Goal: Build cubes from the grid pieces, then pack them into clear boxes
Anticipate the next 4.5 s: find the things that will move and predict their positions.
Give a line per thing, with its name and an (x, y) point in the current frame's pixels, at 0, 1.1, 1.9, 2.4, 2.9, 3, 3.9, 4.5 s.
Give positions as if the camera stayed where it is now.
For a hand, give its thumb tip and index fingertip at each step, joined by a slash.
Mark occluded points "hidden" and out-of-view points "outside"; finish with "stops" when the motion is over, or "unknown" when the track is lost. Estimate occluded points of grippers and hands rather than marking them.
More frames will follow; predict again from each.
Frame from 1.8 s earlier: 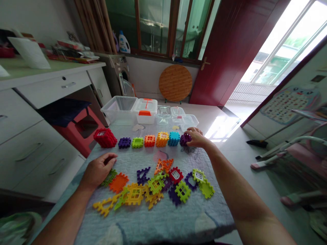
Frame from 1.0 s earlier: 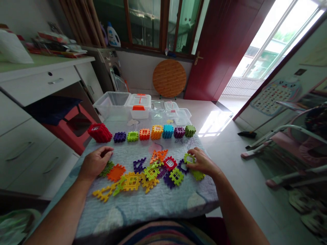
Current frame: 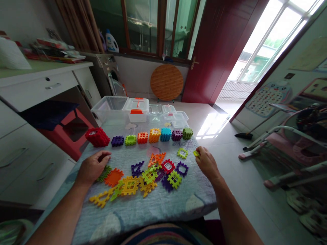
lime green square frame piece: (182, 153) (182, 154) (182, 153) (181, 153) (152, 150) (144, 153) (145, 154) (128, 141)
solid lime green square piece: (196, 154) (182, 152) (182, 152) (182, 152) (152, 148) (144, 151) (145, 152) (127, 140)
left hand: (110, 157)/(110, 156) (110, 157)/(110, 156) (110, 157)/(110, 156) (109, 156)/(111, 156) (109, 156)/(111, 155) (109, 156)/(111, 154) (142, 158)/(145, 152) (128, 147)/(131, 138)
right hand: (196, 158)/(194, 155) (184, 157)/(182, 148) (181, 156)/(183, 149) (180, 156)/(182, 149) (151, 156)/(153, 146) (144, 158)/(146, 148) (179, 148)/(178, 147) (180, 147)/(179, 147)

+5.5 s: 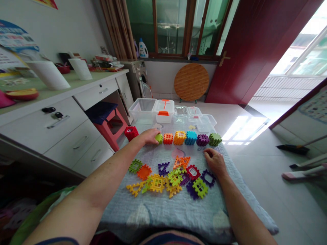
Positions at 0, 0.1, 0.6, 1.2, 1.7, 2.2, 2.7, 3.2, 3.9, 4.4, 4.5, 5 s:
solid orange square piece: (144, 171) (144, 171) (144, 171) (149, 161) (150, 156) (154, 150) (169, 134) stops
yellow square window piece: (157, 183) (157, 183) (157, 183) (157, 183) (157, 183) (157, 183) (157, 183) (157, 183) (157, 183) (159, 179) (158, 173) (155, 165)
left hand: (157, 144)/(160, 137) (158, 144)/(161, 136) (143, 166)/(150, 158) (149, 162)/(149, 164) (151, 160)/(153, 149) (152, 156)/(155, 147) (167, 139)/(170, 132) (167, 141)/(169, 136) (160, 156)/(164, 146) (157, 186)/(161, 171) (157, 181)/(159, 166) (156, 173)/(153, 158)

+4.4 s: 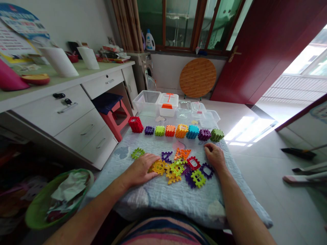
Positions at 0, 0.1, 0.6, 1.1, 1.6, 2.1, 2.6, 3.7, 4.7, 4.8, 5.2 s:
yellow square window piece: (159, 167) (158, 162) (156, 153) (157, 152) (157, 152) (157, 152) (157, 152) (161, 150) (162, 149) (162, 150) (164, 142)
yellow square grid piece: hidden hidden (155, 161) (156, 162) (156, 164) (156, 164) (156, 164) (157, 160) (155, 160) (155, 159) (154, 154)
lime green triangle piece: hidden hidden hidden (152, 160) (149, 149) hidden hidden hidden hidden hidden hidden
left hand: (157, 173)/(161, 159) (157, 168)/(160, 156) (157, 161)/(155, 147) (154, 164)/(156, 160) (147, 149)/(151, 147) (160, 154)/(160, 148) (160, 156)/(161, 148) (161, 164)/(161, 154) (161, 153)/(162, 147) (161, 155)/(163, 149) (161, 144)/(166, 144)

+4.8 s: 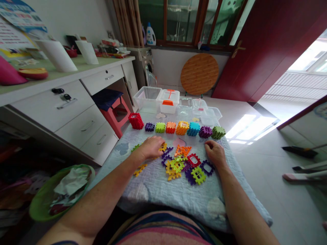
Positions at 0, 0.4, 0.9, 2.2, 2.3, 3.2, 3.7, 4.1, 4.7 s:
yellow square window piece: (162, 146) (165, 139) (169, 141) (154, 146) (152, 143) (166, 144) (169, 142) (168, 145) (169, 145)
yellow square grid piece: (155, 155) (154, 151) (154, 151) (154, 150) (152, 146) (166, 146) (169, 144) (168, 147) (169, 147)
left hand: (162, 152)/(164, 146) (161, 140)/(167, 140) (165, 144)/(166, 139) (154, 153)/(154, 145) (153, 150)/(153, 141) (167, 150)/(167, 142) (171, 148)/(171, 139) (170, 150)/(170, 142) (170, 152)/(171, 142)
right hand: (206, 145)/(204, 145) (206, 145)/(204, 145) (206, 145)/(204, 145) (206, 145)/(204, 145) (206, 145)/(204, 145) (207, 146)/(204, 145) (202, 146)/(199, 143) (187, 142)/(183, 139) (184, 131)/(182, 121)

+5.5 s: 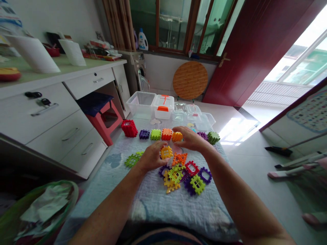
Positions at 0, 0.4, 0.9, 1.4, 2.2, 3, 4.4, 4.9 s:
yellow square window piece: (166, 152) (167, 155) (170, 154) (169, 150) (178, 130) hidden hidden hidden
yellow square grid piece: (166, 154) (167, 157) (170, 156) (169, 151) (179, 132) hidden hidden hidden
yellow square piece with white center: (177, 137) (174, 155) (171, 152) (170, 148) (179, 128) stops
yellow triangle piece: (134, 184) (134, 184) (134, 184) (134, 184) (134, 184) (134, 184) (137, 167) (142, 175)
left hand: (168, 158)/(168, 146) (173, 163)/(170, 144) (171, 161)/(171, 147) (168, 157)/(169, 142) (161, 147)/(163, 137) (148, 134)/(148, 127) (131, 162)/(136, 159) (130, 161)/(132, 154)
right hand: (176, 143)/(172, 131) (171, 162)/(168, 152) (176, 159)/(172, 150) (172, 157)/(169, 148) (182, 134)/(179, 127) (192, 156)/(189, 153) stops

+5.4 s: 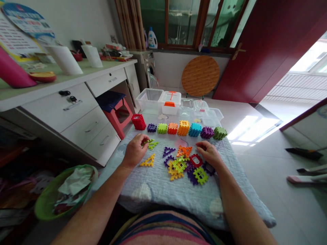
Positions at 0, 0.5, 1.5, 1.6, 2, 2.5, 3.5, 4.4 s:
dark green square grid piece: (145, 143) (150, 144) (173, 148) (173, 149) (221, 130) stops
lime green square window piece: (180, 164) (180, 164) (180, 164) (180, 164) (180, 164) (180, 164) (177, 163) (168, 150)
orange triangle pieces: (184, 150) (184, 150) (184, 150) (184, 150) (184, 150) (184, 150) (184, 150) (167, 145)
left hand: (146, 143)/(149, 141) (147, 150)/(150, 141) (178, 156)/(177, 137) (177, 157)/(177, 138) (154, 138)/(152, 134) (150, 139)/(150, 137) (154, 144)/(154, 141) (153, 144)/(154, 142)
right hand: (198, 149)/(196, 146) (198, 149)/(196, 146) (176, 154)/(171, 143) (177, 156)/(171, 144) (223, 137)/(218, 125) (225, 134)/(219, 125) (184, 165)/(180, 152) (175, 151)/(172, 148)

